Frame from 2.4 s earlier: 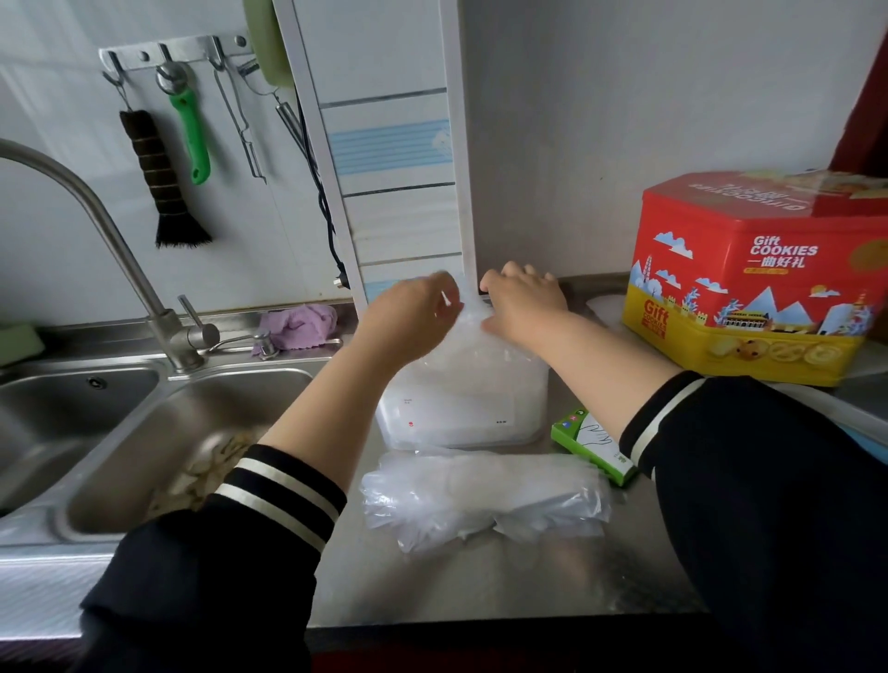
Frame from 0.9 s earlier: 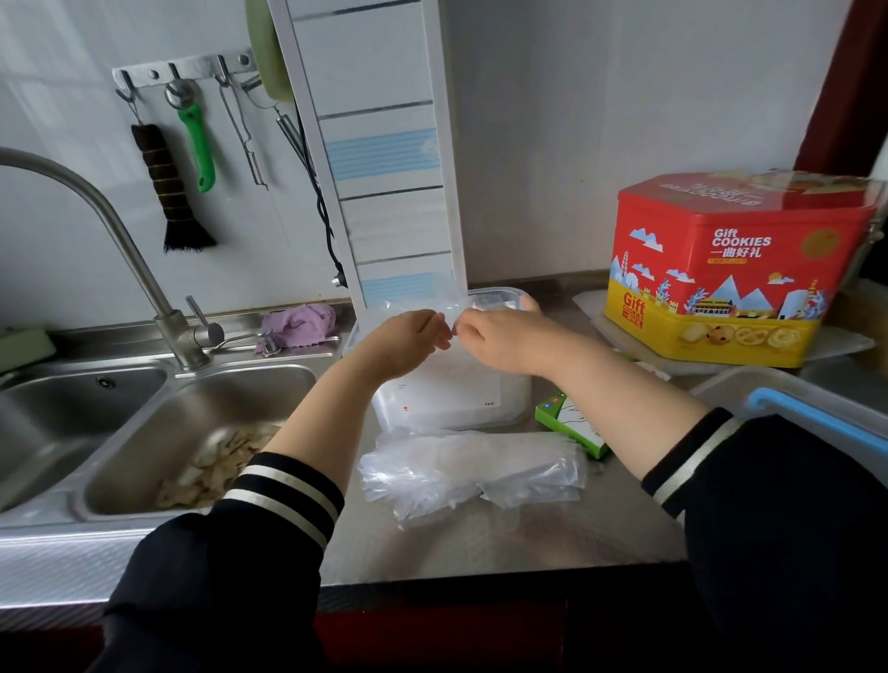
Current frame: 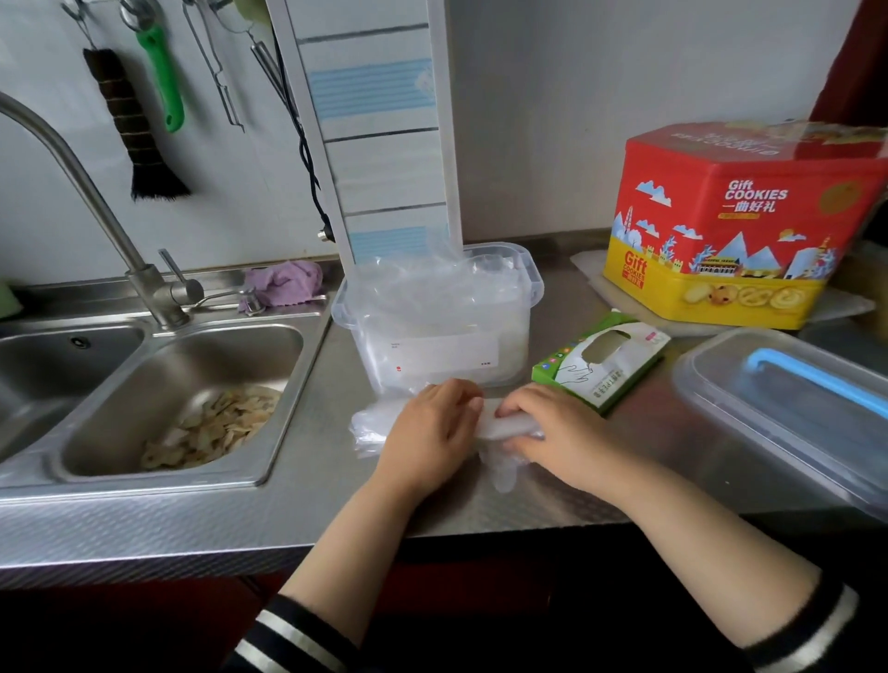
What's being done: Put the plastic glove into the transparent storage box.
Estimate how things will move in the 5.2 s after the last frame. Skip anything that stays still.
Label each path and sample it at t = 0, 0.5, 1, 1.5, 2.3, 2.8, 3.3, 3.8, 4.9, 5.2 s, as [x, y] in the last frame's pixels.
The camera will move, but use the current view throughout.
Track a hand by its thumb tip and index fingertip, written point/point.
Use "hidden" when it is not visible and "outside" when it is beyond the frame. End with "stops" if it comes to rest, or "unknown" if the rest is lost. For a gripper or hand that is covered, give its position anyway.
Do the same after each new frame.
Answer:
clear plastic glove: hidden [487, 413] [492, 412] [488, 397] [431, 275] [450, 285] hidden hidden hidden hidden
clear plastic glove: hidden hidden hidden hidden hidden hidden hidden [500, 422] [448, 306] [444, 267]
left hand: [479, 404]/[479, 401] [479, 402]/[472, 395] [464, 383]/[458, 402] [471, 336]/[461, 374] [392, 228]/[384, 224] [443, 273]/[440, 311] [420, 271]/[415, 281] [504, 427]/[485, 396] [426, 252]/[418, 276] [418, 233]/[401, 232]
right hand: [505, 439]/[499, 414] [501, 386]/[499, 387] [520, 368]/[514, 384] [528, 365]/[523, 366] [478, 228]/[492, 254] [503, 258]/[507, 235] [520, 242]/[525, 246] [489, 400]/[504, 403] [469, 288]/[475, 266] [484, 210]/[470, 247]

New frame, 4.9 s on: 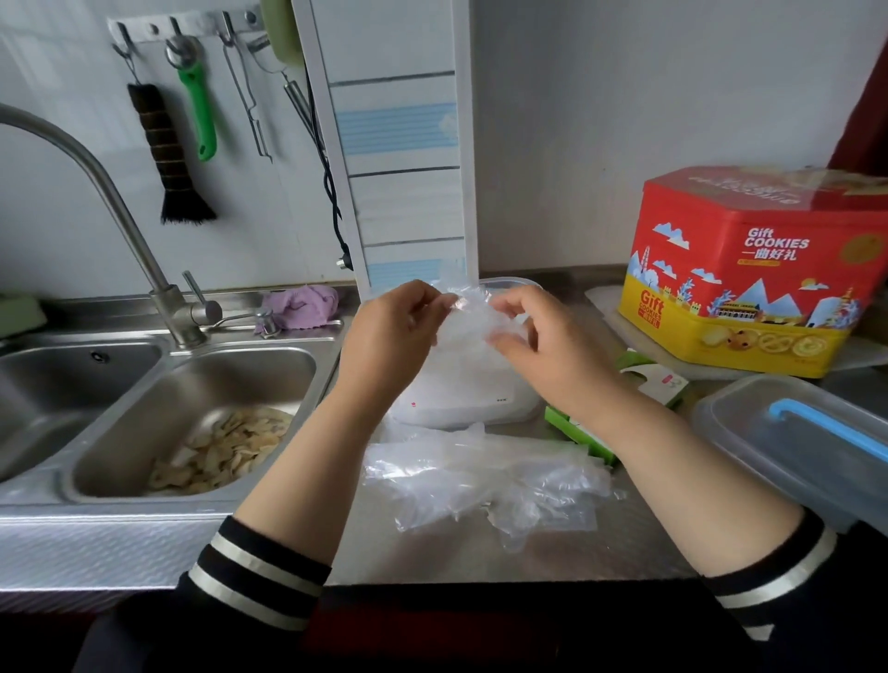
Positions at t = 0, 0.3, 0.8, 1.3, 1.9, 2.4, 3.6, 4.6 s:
clear plastic glove: [465, 347] [462, 306] [453, 317] hidden hidden hidden hidden hidden
clear plastic glove: hidden hidden hidden hidden [506, 461] [484, 447] [453, 319] [464, 330]
left hand: [445, 292]/[436, 315] [437, 272]/[420, 270] [403, 271]/[396, 270] [447, 312]/[443, 318] [492, 452]/[479, 432] [455, 404]/[459, 412] [411, 299]/[399, 263] [448, 300]/[460, 309]
right hand: [487, 330]/[493, 308] [503, 252]/[488, 288] [518, 287]/[533, 287] [521, 315]/[538, 306] [507, 438]/[524, 442] [509, 389]/[508, 395] [479, 272]/[485, 262] [486, 308]/[493, 305]

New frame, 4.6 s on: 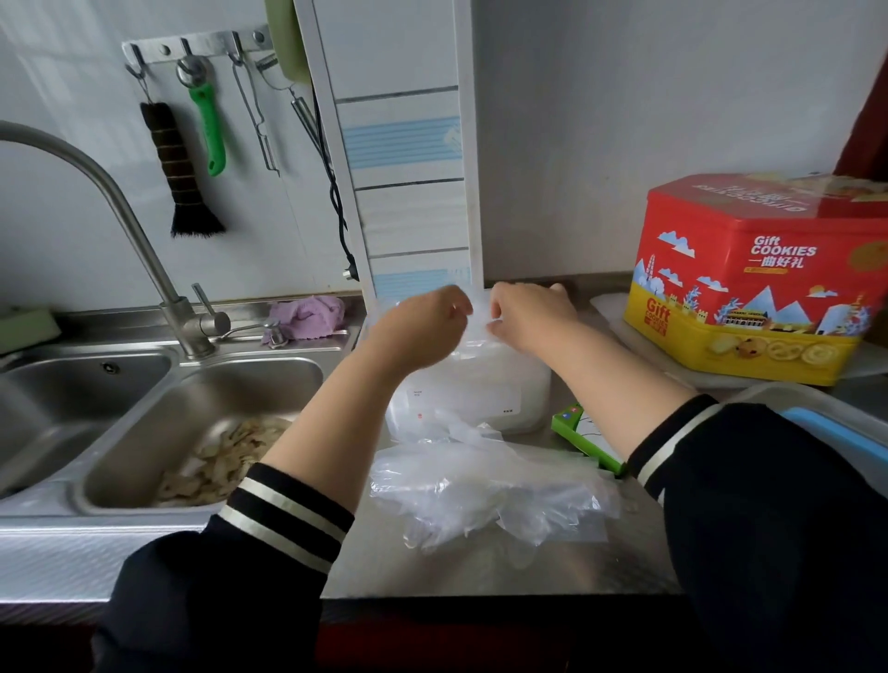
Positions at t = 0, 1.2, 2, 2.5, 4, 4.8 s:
clear plastic glove: hidden [497, 467] [472, 368] [477, 297] [423, 301] [412, 290]
left hand: [453, 310]/[465, 319] [497, 419]/[500, 412] [466, 427]/[425, 380] [412, 413]/[407, 382] [296, 268]/[317, 274] [359, 255]/[377, 272]
right hand: [491, 317]/[498, 315] [486, 463]/[506, 434] [491, 305]/[487, 326] [487, 220]/[472, 220] [463, 250]/[480, 268] [459, 222]/[464, 209]

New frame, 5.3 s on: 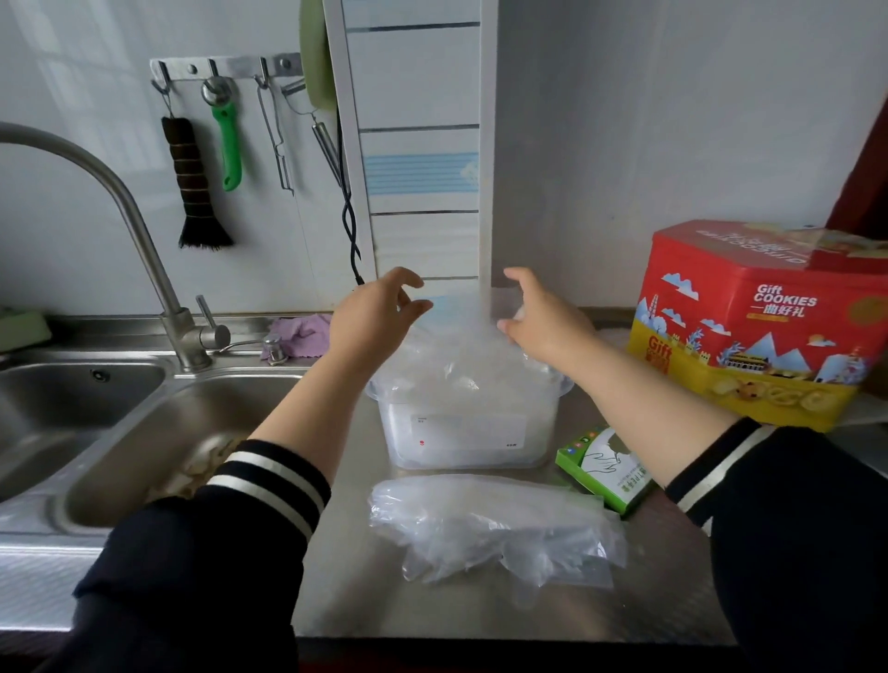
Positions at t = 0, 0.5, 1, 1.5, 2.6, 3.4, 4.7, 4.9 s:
clear plastic glove: [458, 340] [482, 360] hidden hidden hidden hidden hidden hidden
clear plastic glove: hidden hidden hidden [522, 515] [515, 422] [510, 410] [479, 355] hidden
clear plastic glove: hidden hidden hidden hidden hidden hidden [545, 477] [556, 453]
left hand: [426, 296]/[416, 280] [471, 348]/[448, 379] [500, 445]/[506, 446] [518, 502]/[504, 480] [514, 346]/[514, 357] [524, 340]/[511, 352] [535, 281]/[512, 285] [611, 400]/[595, 351]
right hand: [501, 314]/[504, 268] [519, 359]/[521, 329] [501, 536]/[499, 487] [529, 479]/[533, 482] [598, 441]/[584, 445] [578, 396]/[571, 414] [573, 443]/[564, 455] [576, 392]/[571, 407]

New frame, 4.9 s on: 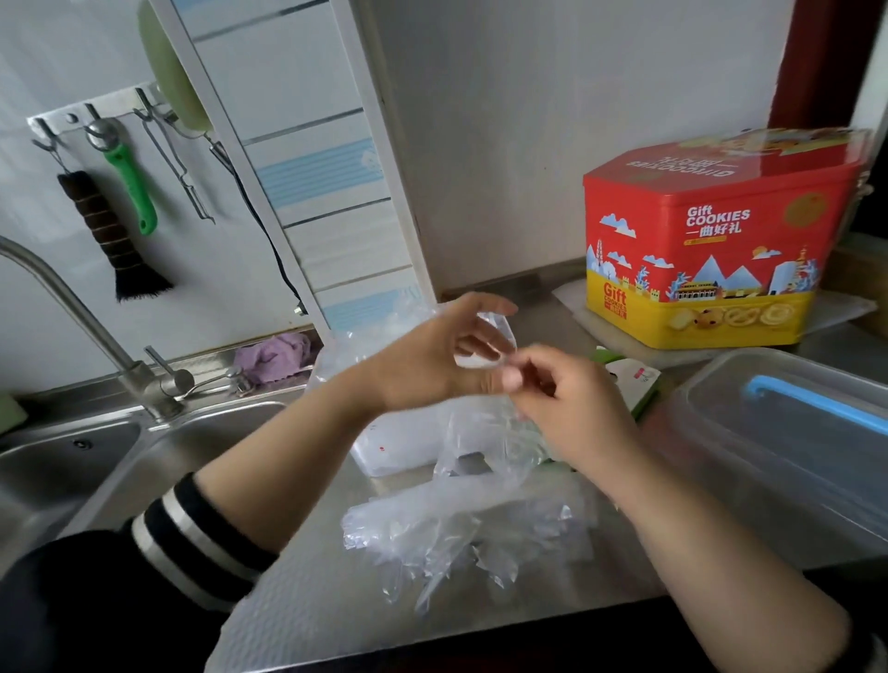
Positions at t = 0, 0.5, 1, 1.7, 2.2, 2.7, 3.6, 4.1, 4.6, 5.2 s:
clear plastic glove: [488, 437] [452, 366] [420, 346] hidden hidden hidden hidden hidden hidden hidden
clear plastic glove: hidden hidden hidden hidden hidden [475, 502] [462, 433] [402, 358] [419, 350] hidden
left hand: [524, 373]/[513, 322] [391, 319]/[390, 310] [389, 293]/[381, 280] [331, 298]/[371, 289] [481, 467]/[475, 454] [452, 473]/[453, 494] [433, 375]/[434, 386] [327, 291]/[332, 296] [392, 310]/[380, 309] [414, 372]/[421, 363]
right hand: [495, 371]/[499, 386] [494, 285]/[494, 317] [461, 288]/[479, 312] [496, 290]/[500, 260] [472, 511]/[468, 481] [481, 467]/[493, 468] [514, 389]/[515, 397] [453, 287]/[445, 294] [471, 320]/[480, 307] [452, 415]/[465, 408]

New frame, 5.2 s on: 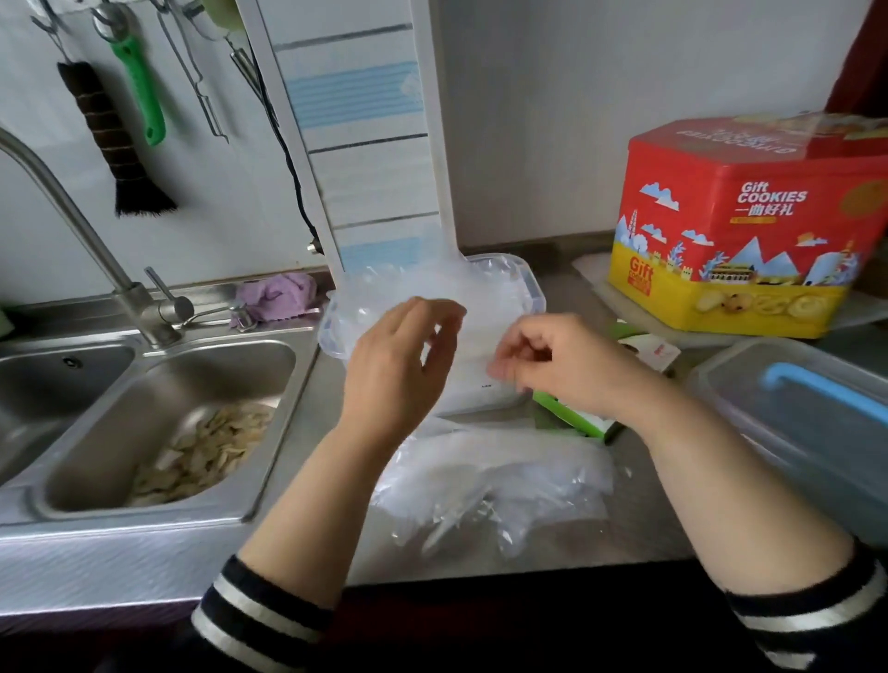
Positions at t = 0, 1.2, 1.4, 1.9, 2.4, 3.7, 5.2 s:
clear plastic glove: hidden [452, 452] [449, 405] [418, 386] [407, 392] [435, 305] hidden
left hand: [446, 318]/[453, 310] [443, 390]/[443, 392] [421, 350]/[419, 356] [394, 297]/[402, 324] [395, 277]/[405, 316] [387, 277]/[371, 254] [502, 458]/[468, 423]
right hand: [481, 366]/[493, 361] [453, 429]/[469, 362] [470, 391]/[491, 355] [465, 390]/[468, 301] [437, 398]/[453, 286] [478, 258]/[480, 244] [488, 404]/[495, 413]

